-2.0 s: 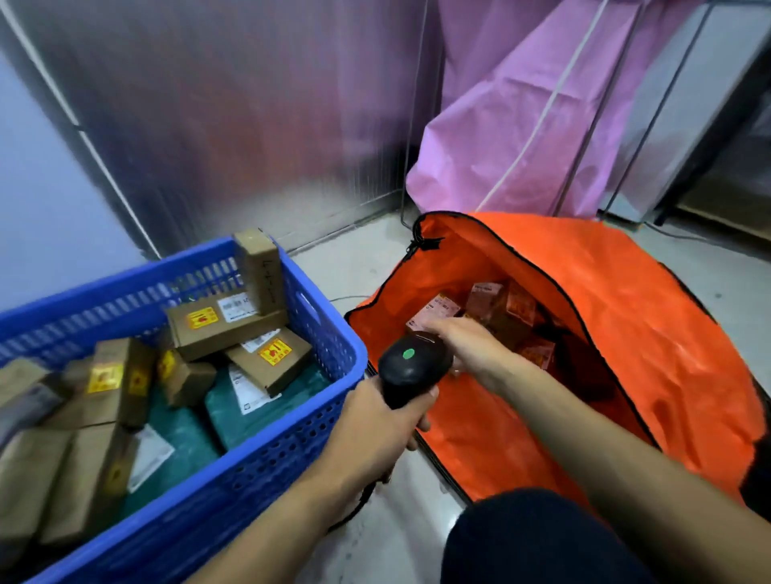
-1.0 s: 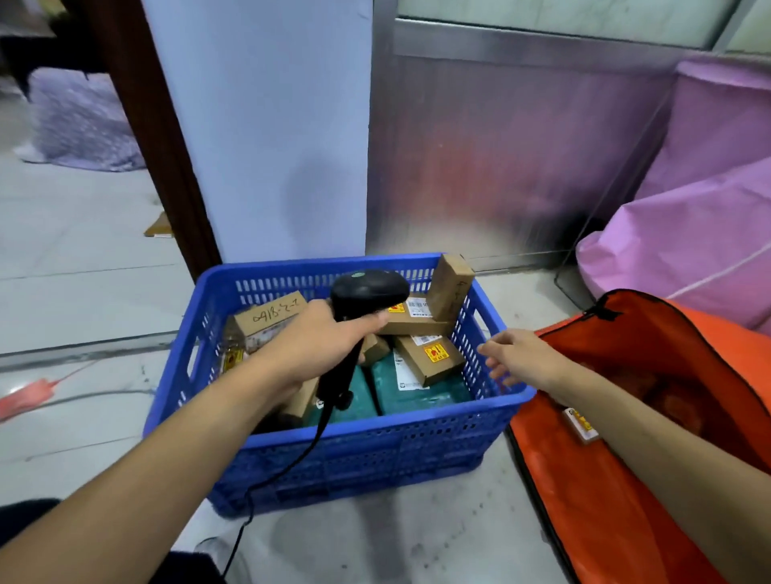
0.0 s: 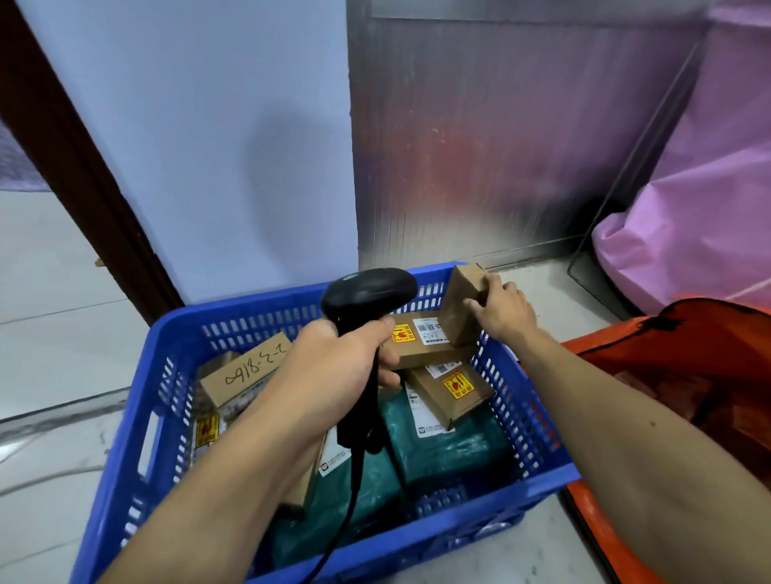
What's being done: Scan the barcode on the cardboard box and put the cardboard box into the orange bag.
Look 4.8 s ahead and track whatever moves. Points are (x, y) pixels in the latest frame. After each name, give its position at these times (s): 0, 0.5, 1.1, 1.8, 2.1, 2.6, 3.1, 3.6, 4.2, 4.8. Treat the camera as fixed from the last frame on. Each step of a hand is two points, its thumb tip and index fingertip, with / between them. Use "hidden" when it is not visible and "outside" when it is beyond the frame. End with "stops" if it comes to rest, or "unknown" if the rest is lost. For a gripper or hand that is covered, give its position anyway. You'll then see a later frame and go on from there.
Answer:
black barcode scanner: (364, 308) (399, 280) (430, 372) (489, 536) (474, 500) (523, 517) (558, 535) (558, 543) (563, 547) (552, 534)
cardboard box with white label: (464, 303) (479, 308) (693, 340) (625, 489) (637, 485) (689, 523) (740, 482) (730, 480) stops
left hand: (389, 318)/(394, 342) (425, 304)/(415, 300) (500, 416)/(477, 408) outside/(556, 519) (578, 544)/(541, 525) outside/(575, 566) (641, 580)/outside outside/(610, 580) outside outside/(598, 565)
right hand: (466, 299)/(487, 277) (500, 283)/(527, 272) (733, 438)/outside outside outside/(738, 519) outside/(652, 503) (752, 516)/(739, 465) (751, 509)/(741, 461) (750, 512)/(737, 461) (749, 515)/(741, 462)

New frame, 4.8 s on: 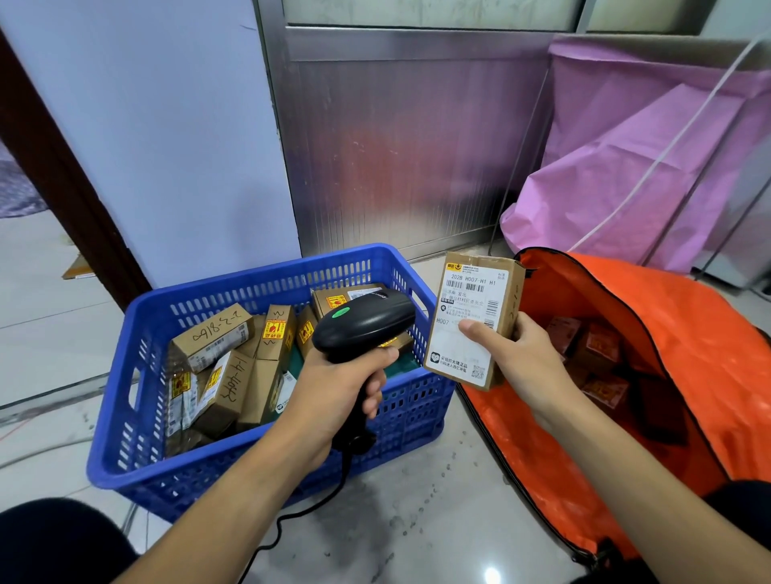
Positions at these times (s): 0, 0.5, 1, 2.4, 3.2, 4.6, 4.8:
black barcode scanner: (360, 331) (357, 331) (374, 343) (520, 360) (510, 295) (4, 218) outside
cardboard box with white label: (473, 319) (467, 325) (507, 348) (565, 333) hidden hidden hidden
left hand: (393, 351)/(387, 347) (392, 349)/(386, 359) (410, 372)/(391, 381) (521, 367)/(526, 377) (509, 301)/(515, 324) (42, 229)/(48, 248) (41, 216)/(49, 237)
right hand: (467, 322)/(478, 306) (462, 323)/(471, 311) (511, 338)/(507, 334) (567, 331)/(561, 339) (546, 302)/(534, 302) (204, 384)/(231, 395) (205, 396)/(225, 403)

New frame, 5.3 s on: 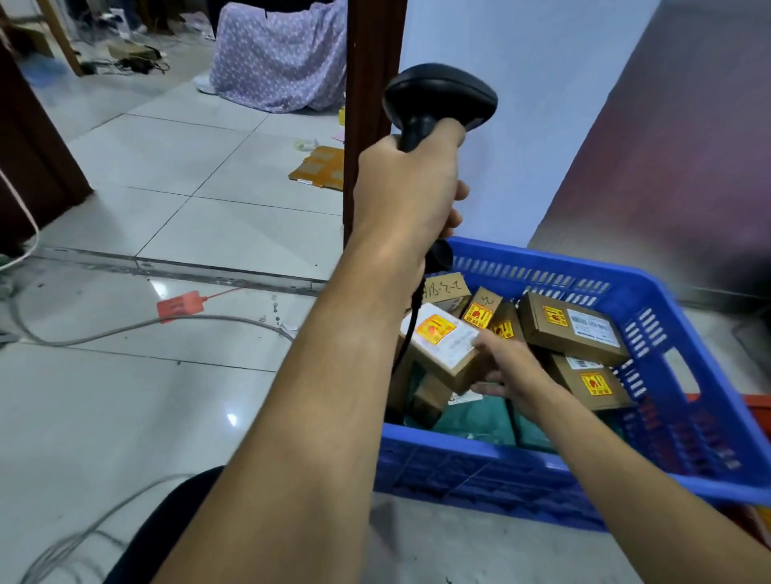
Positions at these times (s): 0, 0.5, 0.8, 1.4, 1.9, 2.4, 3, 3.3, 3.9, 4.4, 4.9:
black barcode scanner: (435, 106) (604, 150) (618, 254) (758, 395) outside outside outside outside outside outside outside
cardboard box with white label and yellow fragile sticker: (446, 344) outside outside outside outside outside outside outside outside outside outside
left hand: (456, 131)/(454, 153) (614, 172)/(607, 182) (642, 285)/(627, 292) outside outside outside outside outside outside outside outside
right hand: (473, 340)/(472, 346) outside outside outside outside outside outside outside outside outside outside

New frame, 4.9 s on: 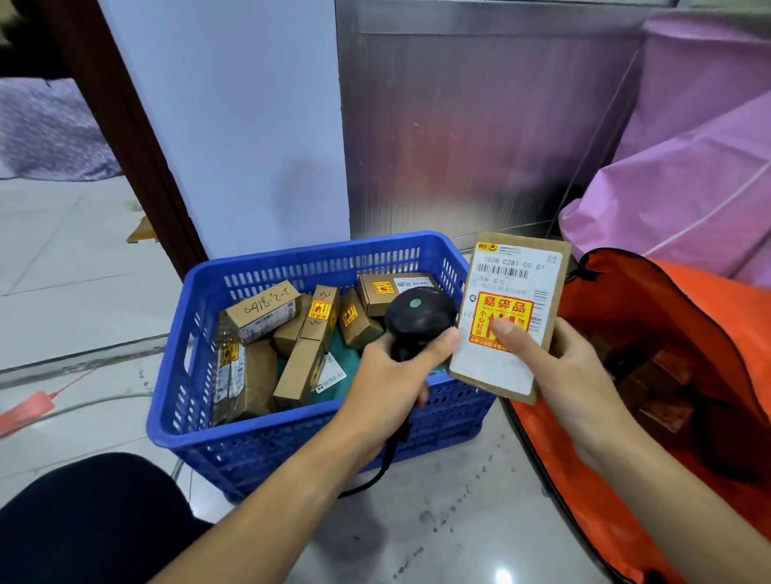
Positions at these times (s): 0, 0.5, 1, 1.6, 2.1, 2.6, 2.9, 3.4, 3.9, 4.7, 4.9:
black barcode scanner: (418, 323) (422, 323) (418, 326) (416, 326) (424, 330) (427, 331) (426, 327) (480, 349) (543, 389) (532, 407) (534, 410)
cardboard box with white label and yellow fragile sticker: (510, 315) (547, 315) (539, 315) (549, 312) (555, 313) (548, 313) (508, 321) (530, 374) (609, 417) (603, 420) (605, 423)
left hand: (454, 329)/(446, 346) (464, 362)/(457, 382) (461, 359)/(439, 380) (459, 362)/(433, 385) (468, 372)/(435, 391) (468, 374)/(444, 393) (471, 359)/(452, 371) (518, 379)/(504, 385) (565, 408)/(559, 413) (544, 428)/(538, 430) (543, 432)/(535, 436)
right hand: (504, 328)/(501, 311) (541, 320)/(559, 307) (532, 321)/(561, 311) (539, 318)/(571, 305) (543, 318)/(580, 312) (537, 319)/(573, 312) (522, 323)/(534, 312) (547, 377)/(533, 379) (605, 436)/(608, 434) (608, 429)/(604, 434) (598, 422)/(598, 425)

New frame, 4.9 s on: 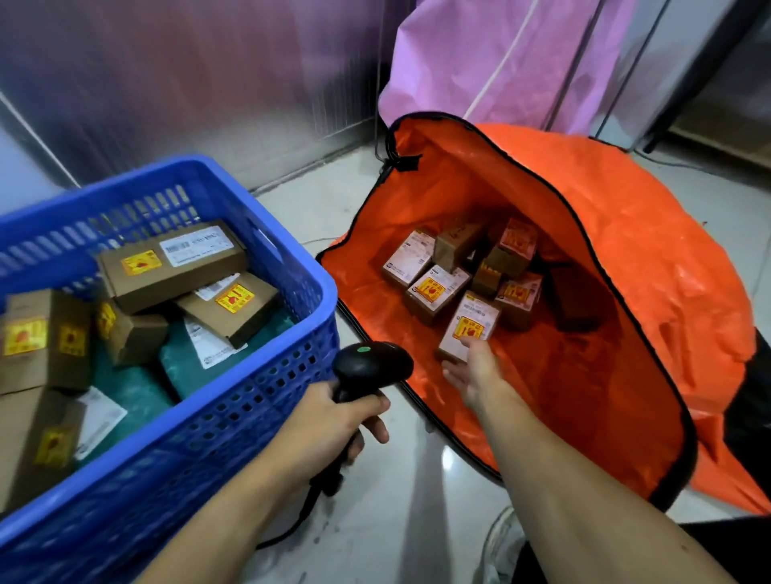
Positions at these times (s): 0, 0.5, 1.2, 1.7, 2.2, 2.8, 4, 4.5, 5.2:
black barcode scanner: (369, 372) (193, 353) outside outside hidden hidden outside outside hidden
cardboard box with white label and yellow fragile sticker: (470, 329) (452, 328) stops
cardboard box with white label and yellow fragile sticker: (36, 446) (36, 446) (36, 446) (36, 446) (49, 440) (90, 409) (75, 305) (204, 312) (231, 316)
left hand: (384, 399)/(379, 406) (239, 390)/(232, 408) outside outside unknown
right hand: (458, 338)/(461, 340) (418, 246)/(408, 256) (123, 298)/(123, 318) outside outside outside/(2, 449) (3, 252)/outside (130, 146)/(154, 161) outside

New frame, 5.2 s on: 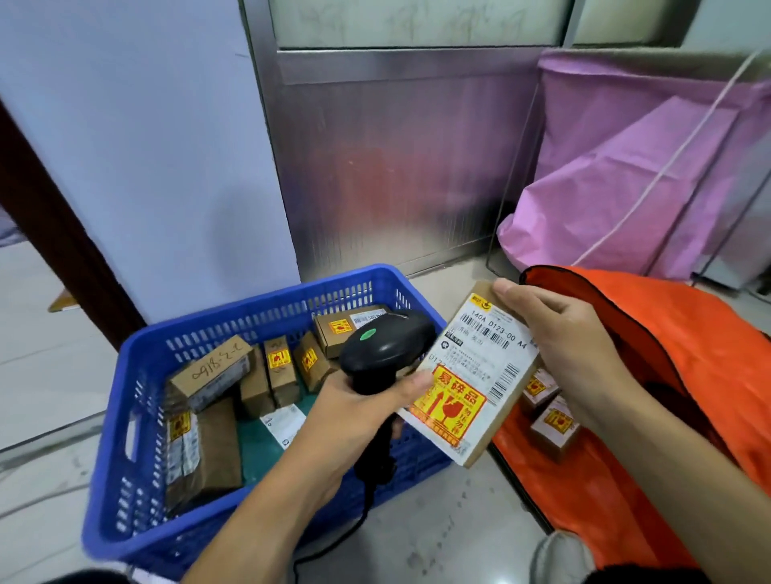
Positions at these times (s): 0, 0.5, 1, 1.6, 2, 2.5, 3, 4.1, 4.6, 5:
black barcode scanner: (383, 353) (391, 342) (411, 373) (381, 353) (388, 366) (399, 369) (402, 373) (404, 376) (404, 374) (423, 381)
cardboard box with white label and yellow fragile sticker: (475, 372) (476, 346) (491, 354) (523, 352) (522, 351) (531, 346) (533, 345) (529, 346) (530, 357) (517, 420)
left hand: (431, 374)/(430, 379) (439, 356)/(436, 367) (459, 389)/(456, 391) (409, 374)/(418, 378) (423, 399)/(416, 410) (430, 397)/(418, 420) (433, 402)/(417, 433) (435, 406)/(422, 440) (443, 410)/(417, 434) (446, 414)/(436, 427)
right hand: (495, 286)/(479, 306) (484, 358)/(465, 347) (489, 372)/(484, 349) (518, 370)/(527, 350) (514, 366)/(531, 347) (518, 363)/(546, 345) (522, 361)/(545, 340) (519, 364)/(541, 343) (519, 373)/(546, 357) (512, 440)/(540, 422)

